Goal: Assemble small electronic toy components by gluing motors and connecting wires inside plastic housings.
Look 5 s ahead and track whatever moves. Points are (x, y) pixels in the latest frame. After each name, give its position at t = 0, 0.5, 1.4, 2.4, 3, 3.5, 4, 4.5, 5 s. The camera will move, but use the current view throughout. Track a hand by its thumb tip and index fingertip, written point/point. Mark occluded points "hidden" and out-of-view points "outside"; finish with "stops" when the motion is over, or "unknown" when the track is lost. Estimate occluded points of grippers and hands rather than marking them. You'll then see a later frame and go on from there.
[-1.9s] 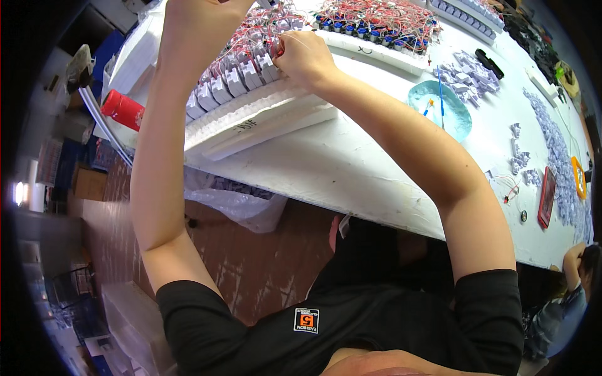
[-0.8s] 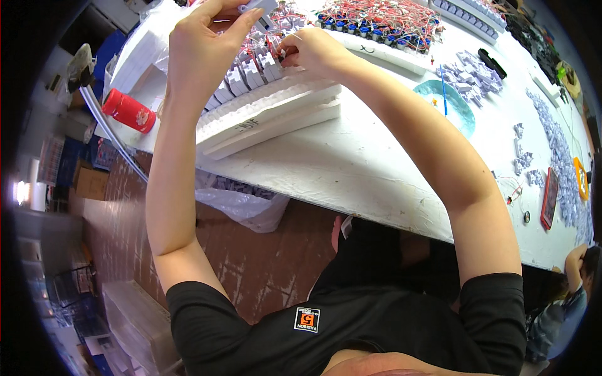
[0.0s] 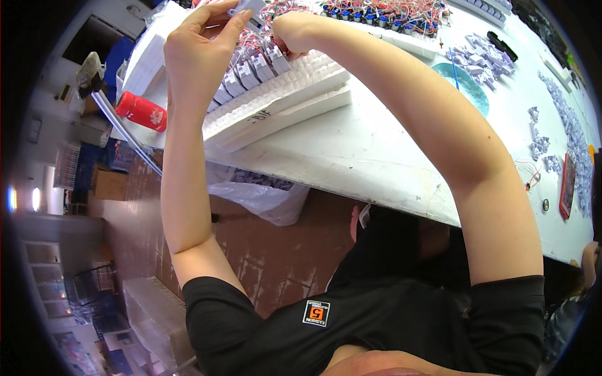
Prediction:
lavender plastic motor housing with wires: (250, 11) outside (291, 55) (257, 29) (249, 44) (260, 56) (200, 91) (281, 58) (278, 62)
left hand: (241, 19)/(234, 10) outside (293, 48)/(279, 42) (264, 31)/(255, 26) (263, 43)/(253, 38) (285, 46)/(270, 46) (234, 67)/(221, 70) (278, 47)/(268, 47) (274, 60)/(270, 48)
right hand: (297, 58)/(291, 54) (304, 32)/(290, 25) (363, 59)/(338, 36) (258, 19)/(264, 17) outside outside (321, 16)/(316, 16) (503, 193)/(498, 184) (477, 252)/(477, 249)

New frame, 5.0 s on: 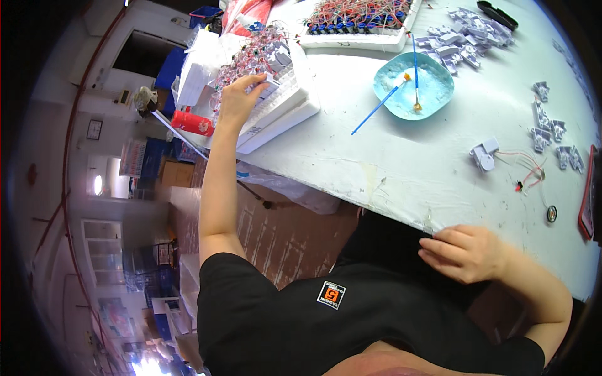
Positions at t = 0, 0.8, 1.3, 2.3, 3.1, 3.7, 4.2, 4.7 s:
lavender plastic motor housing with wires: (484, 154) (484, 154) (484, 154) (489, 138) (484, 141) (485, 146) (485, 145) (488, 136)
left hand: (266, 85)/(263, 75) (262, 81)/(256, 72) (365, 155)/(370, 147) (475, 142)/(484, 127) (470, 147)/(479, 128) (464, 145)/(471, 136) (465, 143)/(472, 131) (463, 135)/(468, 124)
right hand: (434, 255)/(430, 251) (457, 243)/(442, 237) (538, 173)/(535, 155) (494, 148)/(490, 122) (490, 150)/(492, 132) (484, 157)/(490, 142) (487, 155)/(491, 138) (486, 151)/(492, 136)

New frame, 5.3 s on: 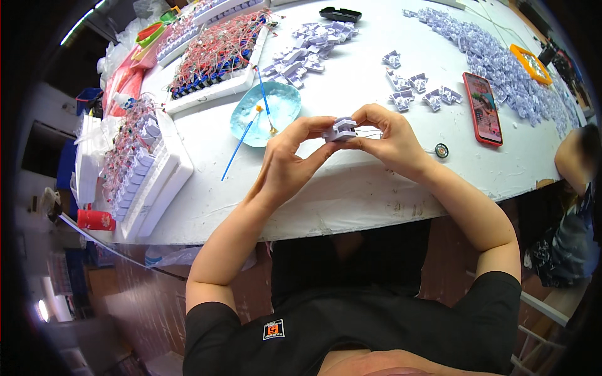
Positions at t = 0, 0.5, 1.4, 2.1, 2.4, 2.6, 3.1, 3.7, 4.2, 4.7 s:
lavender plastic motor housing with wires: (340, 130) (339, 125) (341, 148) stops
left hand: (332, 147)/(332, 119) (329, 141)/(329, 114) (331, 163)/(332, 138) stops
right hand: (344, 144)/(347, 129) (341, 141)/(345, 122) (350, 159)/(345, 139) stops

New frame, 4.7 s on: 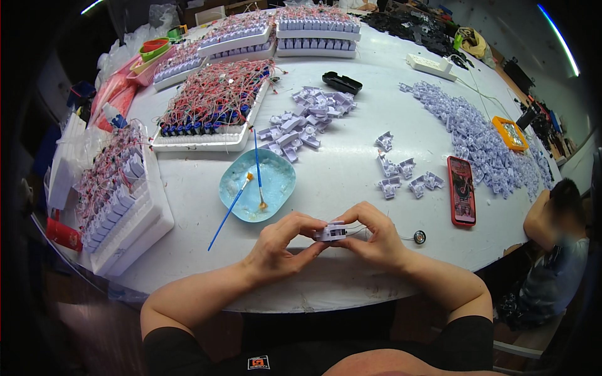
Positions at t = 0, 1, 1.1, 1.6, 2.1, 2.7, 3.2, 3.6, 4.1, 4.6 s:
lavender plastic motor housing with wires: (330, 231) (332, 157) (298, 132) hidden hidden (98, 147) (105, 157) (105, 151) (104, 162) (120, 156)
left hand: (321, 245)/(325, 223) (309, 175)/(313, 149) (244, 153)/(252, 119) (115, 41)/(123, 22) (94, 78)/(98, 60) (77, 163)/(73, 152) (88, 171)/(85, 160) (91, 171)/(88, 157) (93, 176)/(95, 167) (108, 172)/(105, 161)
right hand: (337, 244)/(337, 225) (378, 193)/(380, 159) (405, 180)/(388, 146) (259, 196)/(248, 148) (190, 167)/(179, 152) (144, 170)/(143, 159) (133, 154)/(134, 146) (123, 165)/(124, 164) (122, 158)/(121, 155) (141, 182)/(142, 171)

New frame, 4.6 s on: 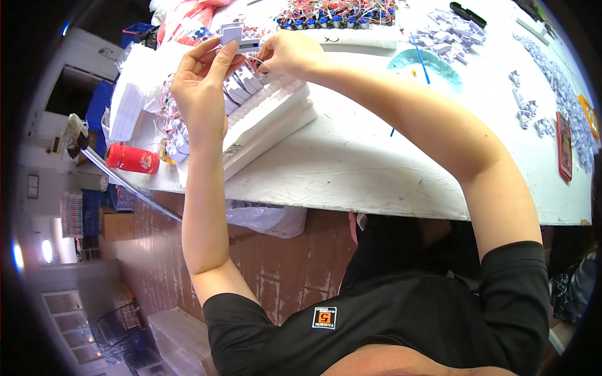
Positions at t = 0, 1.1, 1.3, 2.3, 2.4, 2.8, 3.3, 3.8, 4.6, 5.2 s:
lavender plastic motor housing with wires: (238, 39) (232, 41) (224, 26) (225, 41) (227, 40) (227, 41) (225, 53) (227, 52) (204, 28) (255, 64)
left hand: (231, 46)/(221, 39) (226, 47)/(216, 43) (220, 30)/(209, 28) (220, 48)/(209, 43) unknown
right hand: (260, 73)/(259, 63) (275, 46)/(271, 33) (280, 54)/(277, 48) (247, 65)/(263, 55) (247, 65)/(264, 58) (255, 62)/(261, 57) (258, 68)/(262, 66) (256, 69)/(256, 71) (257, 58)/(256, 62) (230, 34)/(228, 36)

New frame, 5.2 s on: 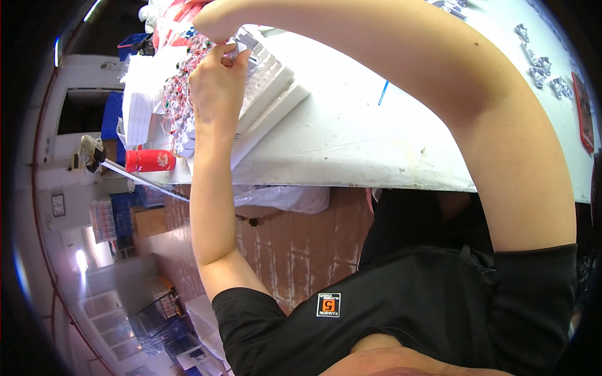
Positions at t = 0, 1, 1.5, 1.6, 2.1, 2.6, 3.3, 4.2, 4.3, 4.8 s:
lavender plastic motor housing with wires: (242, 54) (240, 61) (235, 69) (224, 68) (236, 70) (234, 66) (252, 61) (243, 64) (244, 64) (247, 61)
left hand: (245, 52)/(233, 47) (238, 57)/(228, 60) (228, 59)/(218, 65) (223, 60)/(216, 66) (231, 60)/(222, 65) (234, 59)/(225, 65) (246, 56)/(240, 61) (244, 58)/(239, 64) stops
right hand: (212, 31)/(211, 32) (445, 260)/(444, 256) (458, 242)/(448, 236) (461, 240)/(450, 234) (467, 236)/(458, 228) (459, 234)/(447, 222) (444, 222)/(439, 208) (453, 226)/(443, 213) (454, 229)/(443, 219) (451, 224)/(441, 213)

